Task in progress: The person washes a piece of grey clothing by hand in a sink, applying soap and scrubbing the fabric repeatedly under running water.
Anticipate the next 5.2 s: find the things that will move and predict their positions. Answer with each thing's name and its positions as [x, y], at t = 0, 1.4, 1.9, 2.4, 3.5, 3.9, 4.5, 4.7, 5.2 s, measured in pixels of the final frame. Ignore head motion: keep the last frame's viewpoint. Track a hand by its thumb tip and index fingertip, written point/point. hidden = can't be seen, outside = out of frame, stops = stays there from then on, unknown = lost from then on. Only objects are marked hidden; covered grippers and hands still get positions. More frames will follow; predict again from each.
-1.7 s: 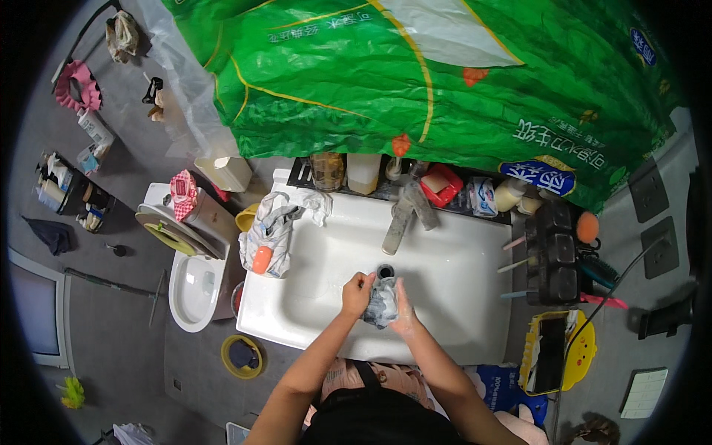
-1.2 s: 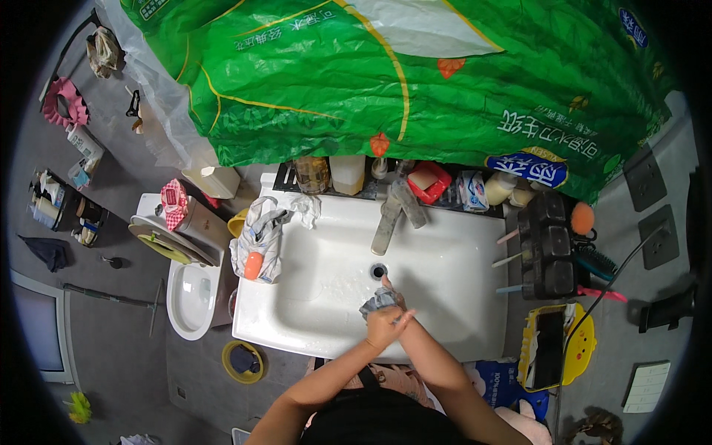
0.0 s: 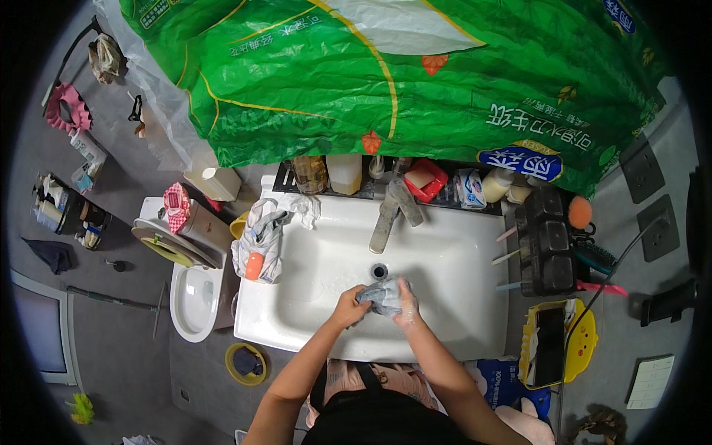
small grey garment: [383, 297] [377, 294] [362, 295] [366, 295] [371, 313] [373, 294] [371, 320] [362, 295] [379, 296]
left hand: [370, 303]/[372, 293] [375, 288]/[369, 284] [398, 302]/[389, 309] [378, 298]/[368, 282] [372, 279]/[367, 292] [352, 291]/[348, 294] [380, 283]/[375, 293] [392, 290]/[384, 301] [364, 287]/[351, 301]
right hand: [401, 279]/[389, 280] [390, 280]/[385, 286] [383, 285]/[368, 286] [386, 279]/[360, 289] [372, 290]/[363, 293] [400, 283]/[397, 284] [379, 286]/[368, 288] [378, 287]/[369, 288] [400, 293]/[394, 270]

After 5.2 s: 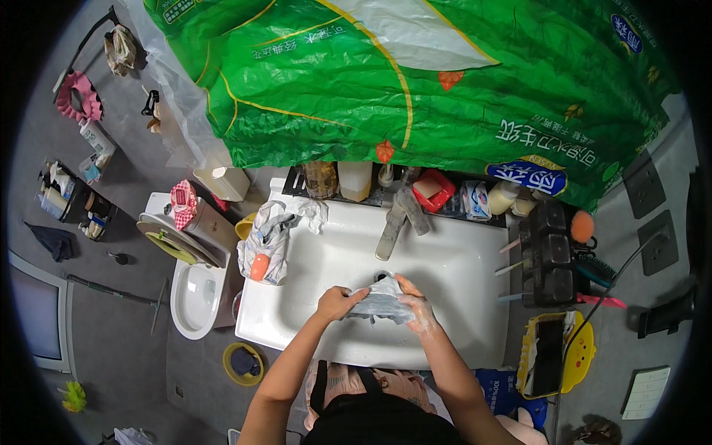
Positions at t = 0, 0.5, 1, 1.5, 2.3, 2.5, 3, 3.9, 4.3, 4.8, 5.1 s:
small grey garment: [379, 303] [375, 303] [370, 293] [367, 326] [370, 310] [360, 312] [381, 313] [395, 311] [395, 311] [375, 312] [377, 310]
left hand: [365, 293]/[351, 307] [365, 293]/[372, 286] [351, 288]/[357, 293] [373, 293]/[370, 300] [399, 311]/[396, 309] [392, 298]/[386, 308] [373, 301]/[375, 288] [405, 312]/[399, 306] [410, 320]/[402, 320] [367, 283]/[366, 289] [368, 302]/[366, 305]
right hand: [400, 300]/[395, 277] [392, 305]/[388, 282] [381, 306]/[378, 302] [371, 289]/[360, 295] [388, 287]/[381, 294] [384, 296]/[371, 296] [382, 300]/[374, 301] [384, 293]/[380, 299] [389, 290]/[380, 290] [377, 288]/[362, 288] [396, 284]/[384, 290]

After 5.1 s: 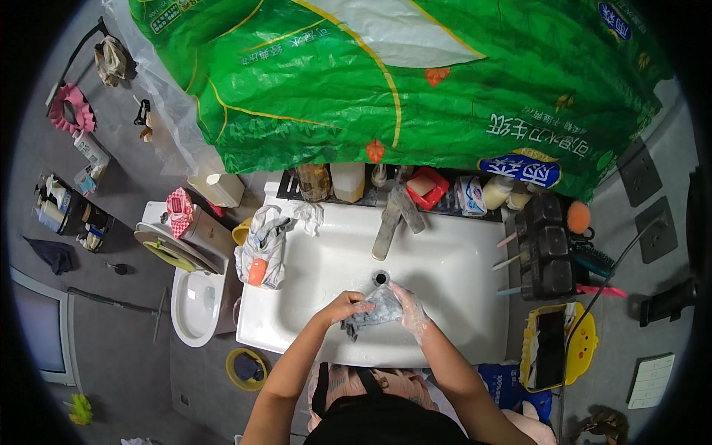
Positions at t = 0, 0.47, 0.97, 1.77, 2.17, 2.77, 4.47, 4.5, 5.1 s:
left hand: [367, 302]/[365, 305] [389, 312]/[383, 312] [369, 278]/[367, 288] [381, 293]/[375, 302] [359, 274]/[366, 291] [362, 293]/[364, 293] [405, 320]/[396, 317] [397, 312]/[389, 314] [377, 293]/[375, 289]
right hand: [395, 283]/[382, 289] [373, 295]/[368, 302] [382, 288]/[370, 298] [374, 293]/[369, 299] [385, 290]/[371, 292] [378, 298]/[372, 296] [380, 286]/[369, 289] [378, 288]/[366, 291] [387, 290]/[376, 294]

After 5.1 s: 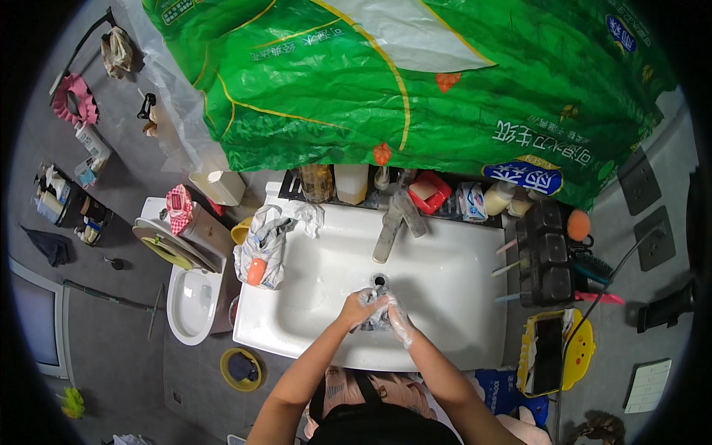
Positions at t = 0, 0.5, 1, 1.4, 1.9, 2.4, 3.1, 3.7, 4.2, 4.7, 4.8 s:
left hand: [377, 296]/[375, 293] [387, 302]/[380, 310] [372, 288]/[370, 298] [388, 304]/[385, 301] [376, 291]/[371, 301] [358, 311]/[363, 309] [379, 304]/[374, 310] [358, 306]/[360, 295] [378, 302]/[376, 307] [364, 305]/[365, 300] [360, 299]/[356, 298]
right hand: [387, 293]/[375, 298] [375, 294]/[367, 299] [385, 290]/[376, 296] [385, 290]/[379, 295] [378, 294]/[367, 300] [391, 291]/[380, 291] [373, 299]/[365, 298] [384, 290]/[378, 291] [375, 296]/[360, 301] [373, 298]/[368, 301] [373, 300]/[371, 300]

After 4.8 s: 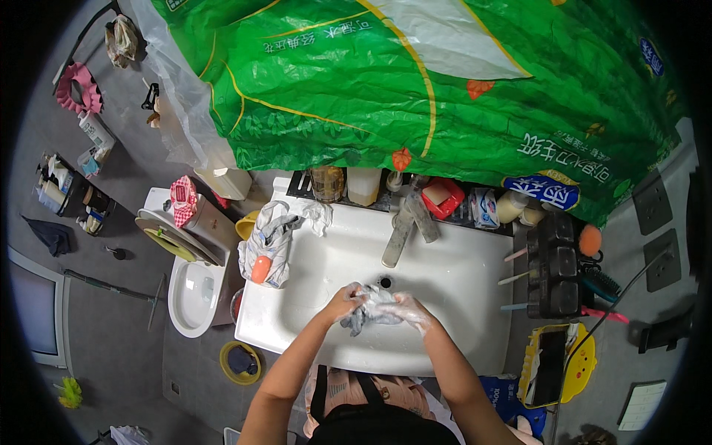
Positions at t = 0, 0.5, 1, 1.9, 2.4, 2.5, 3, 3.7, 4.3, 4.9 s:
small grey garment: [372, 308] [381, 311] [382, 301] [385, 317] [379, 305] [377, 317] [381, 295] [379, 311] [387, 303] [391, 307]
left hand: [367, 300]/[363, 299] [390, 302]/[386, 310] [370, 283]/[370, 292] [378, 291]/[380, 292] [398, 299]/[393, 306] [379, 281]/[376, 294] [387, 301]/[383, 298] [357, 275]/[359, 289] [384, 323]/[375, 285] [389, 310]/[390, 299]
right hand: [381, 304]/[379, 303] [382, 292]/[373, 295] [398, 288]/[382, 294] [392, 293]/[383, 295] [388, 290]/[374, 298] [385, 294]/[370, 303] [400, 291]/[392, 294] [393, 297]/[385, 298] [418, 281]/[389, 283] [414, 293]/[391, 296]

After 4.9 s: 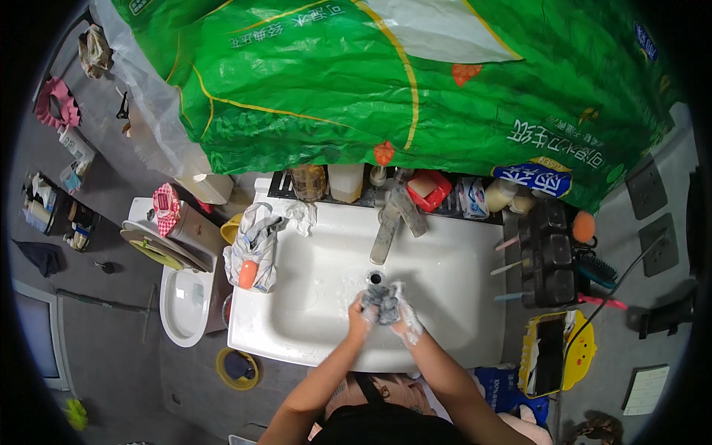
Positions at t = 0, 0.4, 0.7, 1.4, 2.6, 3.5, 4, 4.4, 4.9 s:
small grey garment: [380, 304] [371, 301] [371, 303] [370, 313] [378, 308] [366, 311] [362, 319] [371, 309] [377, 308]
left hand: [379, 307]/[379, 296] [379, 304]/[373, 309] [375, 302]/[375, 298] [370, 293]/[364, 297] [372, 299]/[370, 300] [381, 309]/[377, 310] [365, 297]/[366, 299] [387, 310]/[382, 311] [365, 285]/[361, 290]
right hand: [403, 288]/[380, 293] [373, 295]/[364, 293] [373, 297]/[365, 297] [377, 295]/[365, 298] [383, 292]/[370, 294] [372, 301]/[361, 303] [380, 305]/[375, 301] [376, 293]/[369, 297] [375, 293]/[369, 297]

